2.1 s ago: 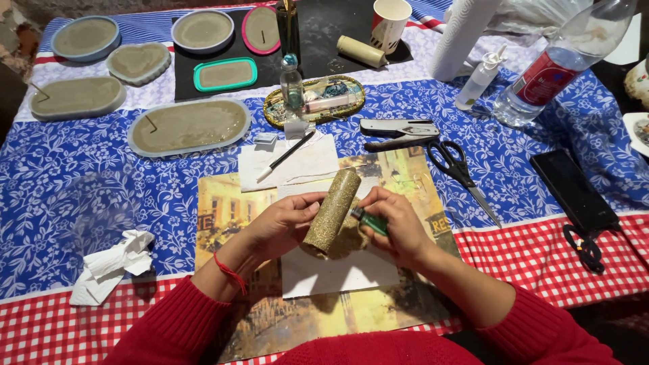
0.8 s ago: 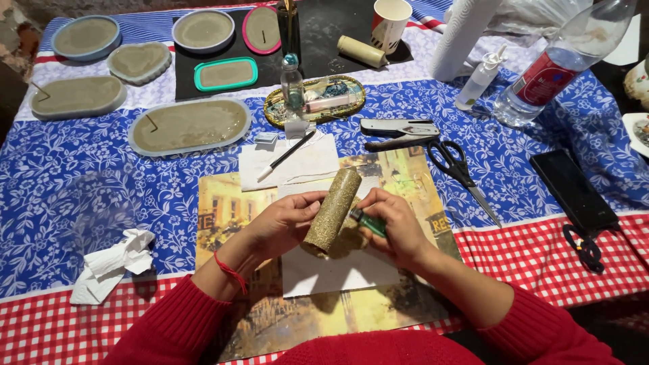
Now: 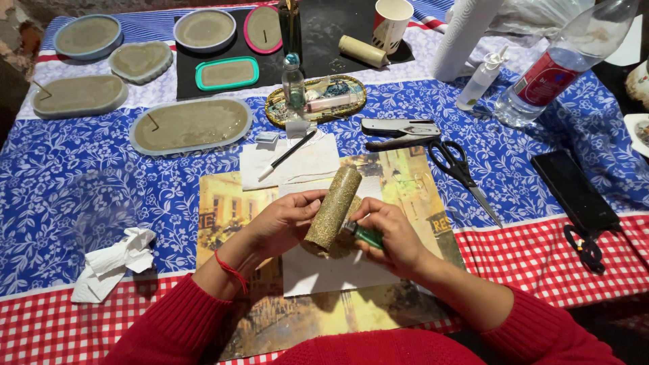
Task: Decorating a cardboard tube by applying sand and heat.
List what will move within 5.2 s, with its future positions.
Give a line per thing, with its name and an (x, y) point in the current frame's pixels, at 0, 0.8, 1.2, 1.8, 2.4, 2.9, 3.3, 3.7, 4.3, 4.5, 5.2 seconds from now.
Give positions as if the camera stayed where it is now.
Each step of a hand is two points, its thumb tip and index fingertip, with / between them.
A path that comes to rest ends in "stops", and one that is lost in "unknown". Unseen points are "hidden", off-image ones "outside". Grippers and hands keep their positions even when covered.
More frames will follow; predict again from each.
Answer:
green lighter: (364, 234) (379, 206) (372, 220) (359, 245) (379, 204) (359, 243) (365, 230) (380, 202) (358, 247) (361, 238) (372, 219)
right hand: (365, 220)/(358, 219) (380, 194)/(373, 192) (373, 208)/(365, 206) (357, 231)/(351, 230) (380, 194)/(372, 192) (358, 230)/(352, 229) (365, 218)/(359, 217) (381, 192)/(374, 190) (357, 233)/(352, 232) (361, 227)/(356, 227) (374, 205)/(366, 205)

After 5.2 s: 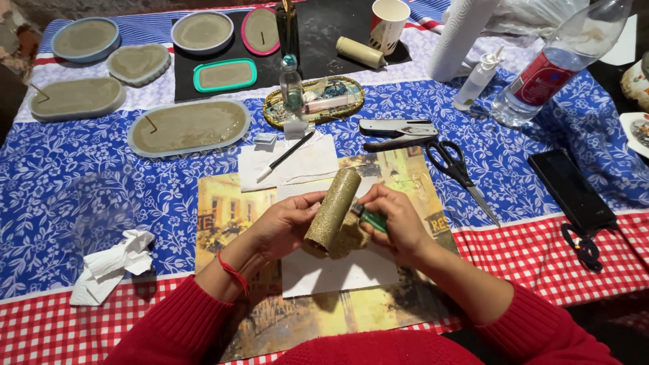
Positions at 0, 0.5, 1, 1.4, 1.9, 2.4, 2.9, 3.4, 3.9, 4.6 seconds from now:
green lighter: (371, 218) (363, 234) (377, 209) (364, 229) (368, 221) (366, 221) (369, 217) (364, 224) (366, 223) (376, 207)
right hand: (373, 205)/(364, 204) (362, 222)/(356, 222) (380, 197)/(371, 195) (365, 215)/(357, 215) (371, 205)/(361, 207) (369, 207)/(360, 209) (372, 207)/(357, 199) (366, 214)/(356, 212) (368, 211)/(359, 211) (379, 194)/(370, 193)

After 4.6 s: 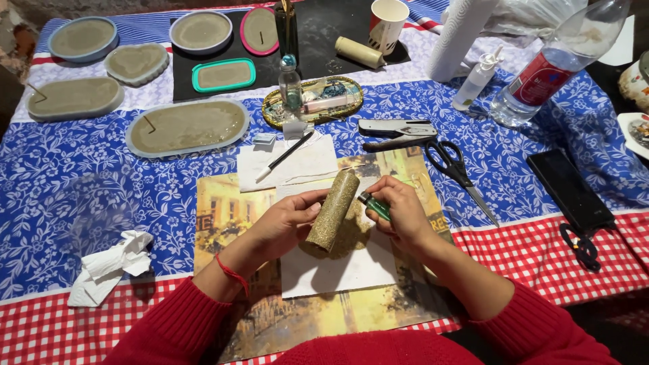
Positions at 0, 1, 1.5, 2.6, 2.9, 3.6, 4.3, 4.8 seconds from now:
green lighter: (376, 207) (371, 214) (371, 214) (351, 247) (365, 222) (368, 218) (397, 195) (413, 181)
left hand: (321, 206)/(338, 192) (321, 207)/(338, 192) (321, 207)/(339, 192) (314, 197)/(332, 183) (317, 201)/(335, 186) (318, 204)/(338, 189) (325, 194)/(339, 189) (348, 224)/(342, 195)
right hand: (379, 193)/(370, 193) (373, 203)/(365, 202) (374, 200)/(366, 201) (351, 231)/(345, 232) (365, 209)/(358, 210) (369, 205)/(361, 205) (398, 185)/(386, 175) (429, 153)/(402, 157)

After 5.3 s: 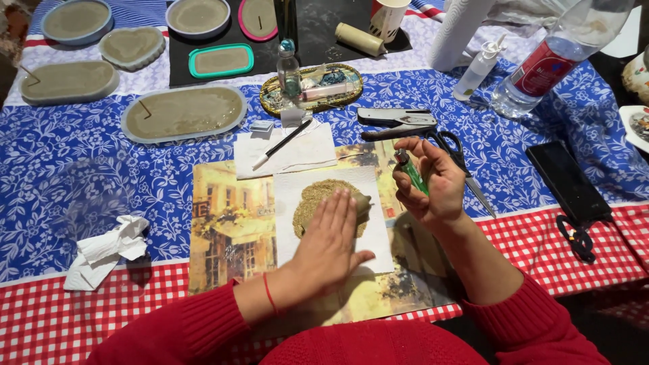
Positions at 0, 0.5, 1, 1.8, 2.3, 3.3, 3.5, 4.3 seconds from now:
sand-coated tube: (337, 214) (332, 208) (330, 204) (327, 205) (329, 209) (328, 205) stops
green lighter: (412, 171) (410, 172) (409, 172) (408, 173) (408, 173) (408, 172) (406, 172) (399, 182)
left hand: (373, 250)/(349, 198) (366, 235)/(342, 188) (364, 231)/(334, 181) (364, 231)/(328, 172) (369, 245)/(334, 178) (344, 225)/(336, 192) (335, 224)/(333, 199) (323, 200)/(328, 195)
right hand: (431, 139)/(399, 147) (428, 140)/(397, 147) (427, 141)/(396, 147) (426, 141)/(396, 147) (424, 143)/(395, 149) (425, 141)/(395, 146) (424, 141)/(394, 147) (408, 158)/(385, 158)

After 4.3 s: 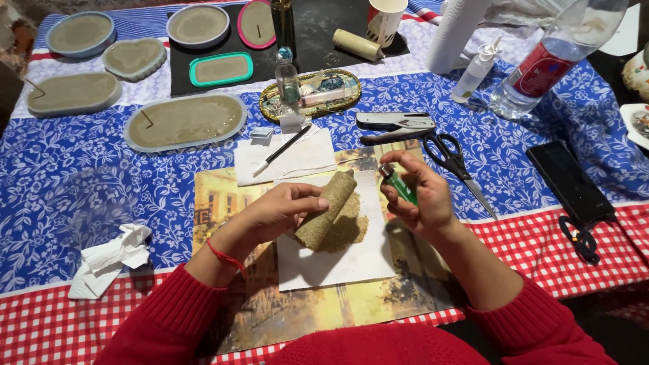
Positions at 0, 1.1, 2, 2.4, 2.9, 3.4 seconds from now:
green lighter: (400, 185) (368, 208) (366, 215) (369, 210) (373, 206) (375, 203)
right hand: (408, 160)/(385, 160) (366, 196)/(354, 189) (366, 204)/(357, 200) (370, 200)/(362, 197) (373, 197)/(365, 191) (375, 194)/(367, 189)

